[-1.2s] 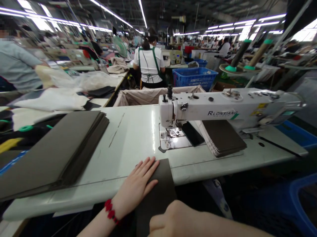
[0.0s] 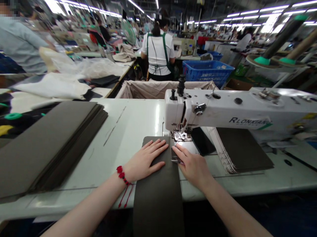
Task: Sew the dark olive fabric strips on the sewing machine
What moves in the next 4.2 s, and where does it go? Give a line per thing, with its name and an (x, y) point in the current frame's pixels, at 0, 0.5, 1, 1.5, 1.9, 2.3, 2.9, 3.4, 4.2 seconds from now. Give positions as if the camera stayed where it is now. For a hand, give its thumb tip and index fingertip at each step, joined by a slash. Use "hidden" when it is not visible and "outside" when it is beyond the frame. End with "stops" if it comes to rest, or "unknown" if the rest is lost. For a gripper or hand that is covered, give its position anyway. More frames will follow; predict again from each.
dark olive fabric strip: (158, 180) (159, 177) (158, 163) (157, 150) (156, 136) (156, 129) (156, 119) stops

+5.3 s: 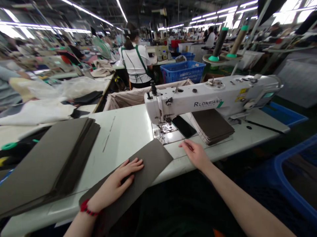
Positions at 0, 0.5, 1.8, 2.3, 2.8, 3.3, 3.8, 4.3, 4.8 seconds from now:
dark olive fabric strip: (135, 178) (138, 171) hidden (45, 160) stops
dark olive fabric strip: (212, 123) (212, 123) (212, 123) (212, 123) (211, 124) (149, 182) (153, 172) (152, 166) (152, 155)
small metal thread snips: (189, 147) (186, 178) (198, 180) (218, 144) (216, 146) (156, 212) (167, 147) (167, 148) (165, 147)
left hand: (134, 175)/(143, 164) (153, 163)/(157, 150) unknown
right hand: (183, 145)/(180, 148) (185, 181)/(187, 183) (199, 179)/(190, 168) (214, 143)/(213, 130) (218, 147)/(212, 140) (156, 205)/(149, 199) (170, 146)/(161, 139) stops

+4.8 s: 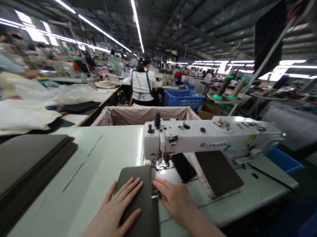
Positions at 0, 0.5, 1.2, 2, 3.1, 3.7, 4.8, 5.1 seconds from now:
dark olive fabric strip: (138, 207) (139, 198) (135, 201) (136, 167) (136, 149) (136, 148) (133, 157) (107, 193)
small metal thread snips: (158, 196) (158, 193) (159, 195) (161, 196) (163, 196) (162, 197) (160, 194) (166, 214)
left hand: (138, 209)/(143, 184) (137, 209)/(143, 185) (139, 210)/(145, 185) (140, 208)/(148, 186) (145, 187)/(149, 166) (144, 187)/(148, 166) (140, 174)/(140, 159) (104, 205)/(112, 185)
right hand: (164, 196)/(154, 181) (162, 195)/(154, 180) (165, 194)/(155, 182) (167, 195)/(156, 182) (168, 194)/(157, 182) (167, 194)/(157, 182) (164, 196)/(157, 183) (172, 219)/(164, 200)

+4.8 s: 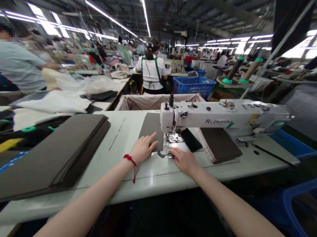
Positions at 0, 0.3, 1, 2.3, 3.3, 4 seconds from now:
dark olive fabric strip: (151, 130) (135, 152) (142, 178) (142, 178) (140, 177) (143, 175)
small metal thread snips: (172, 157) (176, 168) (194, 192) (190, 177) (179, 171) (200, 183)
left hand: (156, 143)/(155, 134) (134, 159)/(138, 149) (167, 183)/(170, 170) (177, 174)/(178, 175) (174, 170)/(175, 175) (153, 168)/(151, 155)
right hand: (174, 157)/(169, 150) (181, 171)/(175, 160) (193, 195)/(193, 196) (189, 181)/(191, 181) (179, 175)/(183, 175) (196, 186)/(196, 179)

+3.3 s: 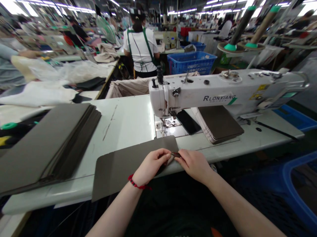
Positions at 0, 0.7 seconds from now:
small metal thread snips: (176, 155) (198, 165)
left hand: (171, 154)/(172, 159) (149, 154)/(145, 142)
right hand: (176, 158)/(181, 158) (194, 167)/(194, 161)

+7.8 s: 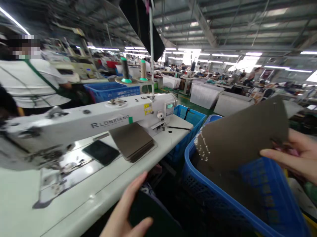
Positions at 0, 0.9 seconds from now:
small metal thread snips: (280, 145) (147, 140)
bundle of dark olive fabric strips: (240, 137) (137, 170)
left hand: (150, 217)/(144, 181) (120, 178)/(115, 166)
right hand: (264, 151)/(256, 130) (148, 137)/(145, 140)

